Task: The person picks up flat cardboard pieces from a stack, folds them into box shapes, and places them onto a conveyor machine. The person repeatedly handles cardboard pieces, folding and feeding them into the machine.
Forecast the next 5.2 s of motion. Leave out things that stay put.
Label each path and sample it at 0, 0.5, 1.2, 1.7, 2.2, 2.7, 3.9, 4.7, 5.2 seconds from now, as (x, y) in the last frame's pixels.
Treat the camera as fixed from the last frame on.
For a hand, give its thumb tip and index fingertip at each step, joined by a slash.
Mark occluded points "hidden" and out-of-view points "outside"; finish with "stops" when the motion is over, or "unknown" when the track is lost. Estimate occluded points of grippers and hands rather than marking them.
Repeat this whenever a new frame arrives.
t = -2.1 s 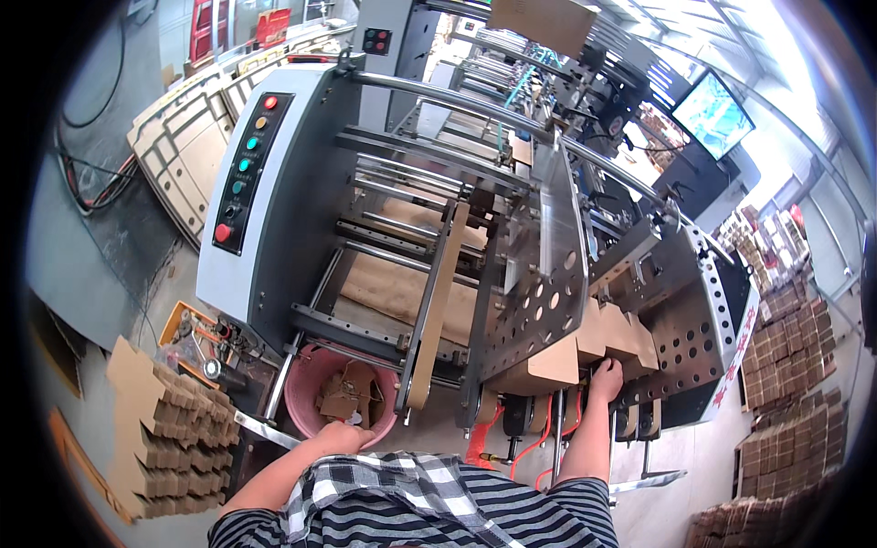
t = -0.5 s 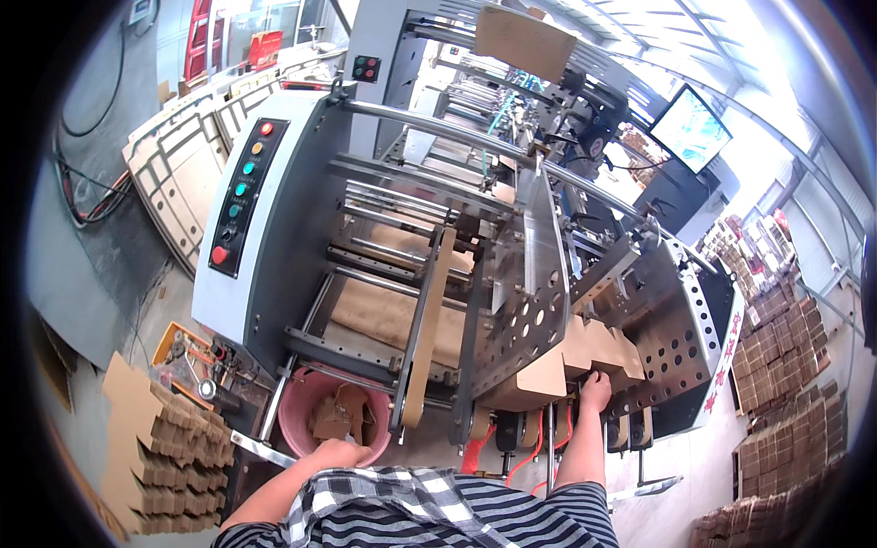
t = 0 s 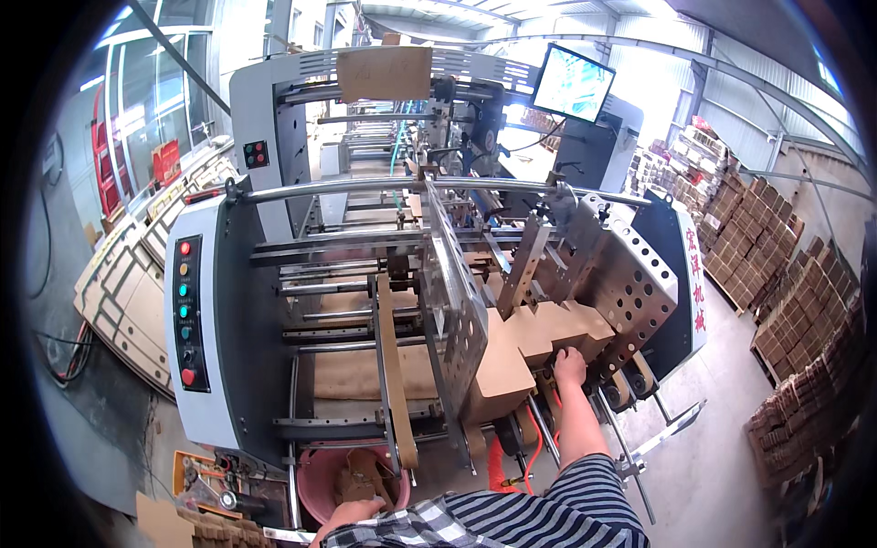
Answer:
left hand: (381, 517)/(385, 506) (381, 518)/(385, 507) (378, 520)/(381, 506) (380, 519)/(380, 505) (360, 515)/(355, 493) (306, 543)/(290, 529) unknown
right hand: (562, 351)/(567, 350) (563, 350)/(568, 350) (561, 348)/(565, 347) (575, 350)/(581, 347) (490, 415)/(487, 407) (346, 521)/(331, 512) (171, 500)/(189, 494) (163, 505)/(156, 488) (186, 514)/(170, 499)

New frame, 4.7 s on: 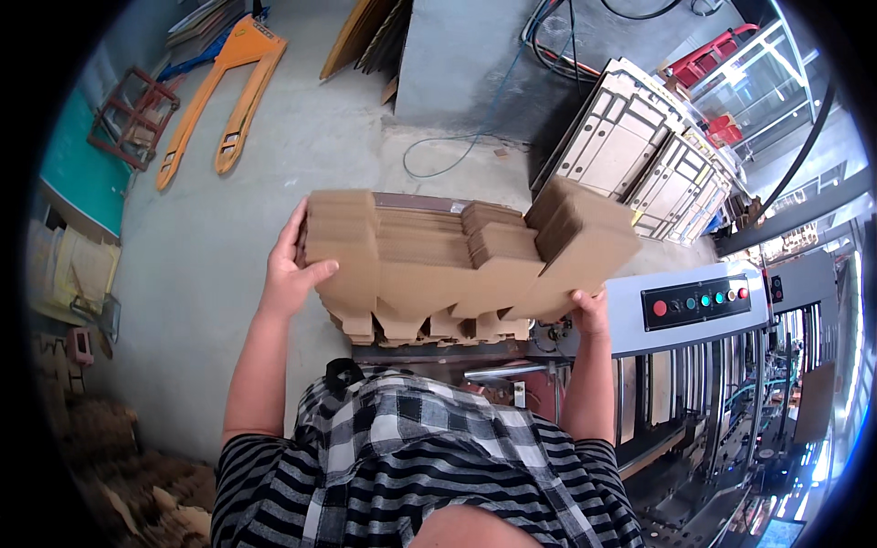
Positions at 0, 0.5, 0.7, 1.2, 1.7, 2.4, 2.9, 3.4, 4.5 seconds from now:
bundle of flat brown die-cut cardboard blanks: (452, 263) (465, 274) (464, 272) (454, 286) (457, 290) (465, 285) (459, 291) stops
left hand: (335, 266)/(312, 204) (357, 300)/(323, 219) (358, 295)/(324, 216) (345, 301)/(319, 227) (456, 323)/(450, 235) (468, 305)/(452, 243) (471, 305)/(454, 249) (471, 308)/(456, 249) unknown
right hand: (571, 294)/(572, 269) (557, 317)/(563, 289) (554, 315)/(558, 292) (553, 320)/(560, 293) (554, 317)/(558, 291) (553, 319)/(556, 292) (507, 293)/(506, 282) (506, 278)/(508, 276) (492, 299)/(505, 280)

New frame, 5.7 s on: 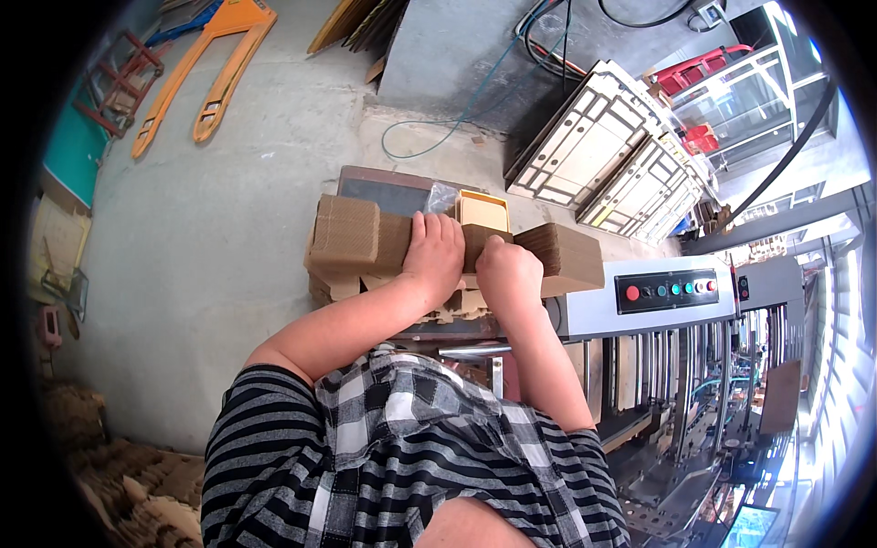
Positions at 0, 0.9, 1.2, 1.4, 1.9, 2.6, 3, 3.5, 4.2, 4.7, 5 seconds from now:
left hand: (459, 279)/(447, 222) (455, 279)/(446, 221) (454, 280)/(445, 220) (456, 278)/(446, 221) (457, 281)/(449, 222) (457, 281)/(446, 223) (456, 282)/(447, 225) (458, 282)/(448, 222) (452, 282)/(446, 221) (519, 297)/(520, 211) (531, 291)/(526, 218)
right hand: (489, 255)/(495, 259) (593, 357)/(593, 346) (584, 261)/(588, 253) (560, 239)/(566, 241) (563, 238)/(567, 241) (562, 237)/(569, 243) (600, 279)/(605, 282) (574, 267)/(562, 249) (548, 300)/(576, 243) (545, 294)/(561, 252) (543, 297)/(565, 247)

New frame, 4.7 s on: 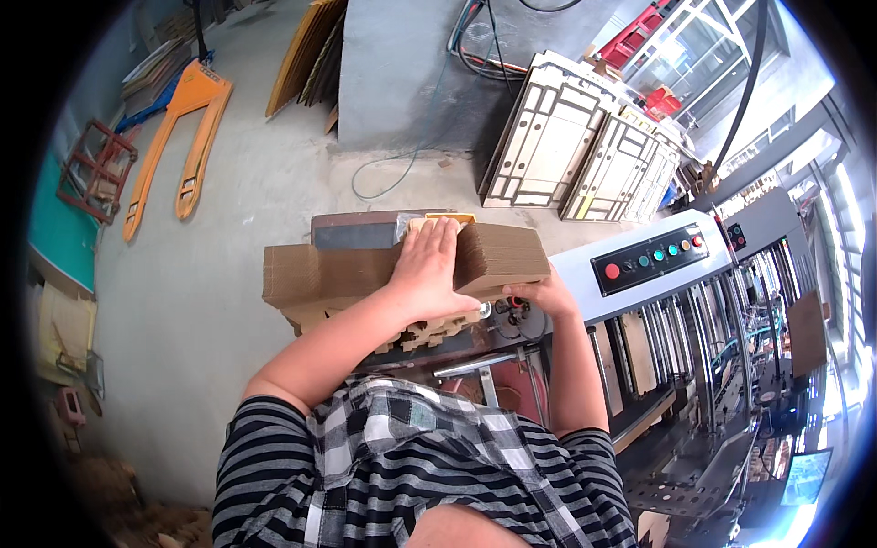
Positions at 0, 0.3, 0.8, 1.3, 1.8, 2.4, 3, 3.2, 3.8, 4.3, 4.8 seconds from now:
bundle of flat brown die-cut cardboard blanks: (404, 271) (408, 273) (408, 269) (407, 268) (408, 267) (408, 270) (406, 273) (405, 272) (403, 269) (420, 269) (703, 367)
left hand: (472, 300)/(451, 217) (487, 292)/(460, 222) (502, 283)/(508, 230) (498, 282)/(509, 243) (502, 281)/(508, 245) (417, 299)/(409, 215) (400, 298)/(390, 242) (401, 300)/(392, 244) (405, 286)/(399, 246) (412, 301)/(418, 235) (525, 388)/(564, 359)
right hand: (506, 293)/(516, 248) (504, 296)/(518, 242) (502, 292)/(513, 244) (503, 291)/(511, 245) (502, 295)/(512, 244) (512, 292)/(517, 262) (511, 290)/(516, 263) (518, 295)/(524, 254) (437, 283)/(426, 234) (444, 282)/(442, 258) (629, 420)/(676, 398)

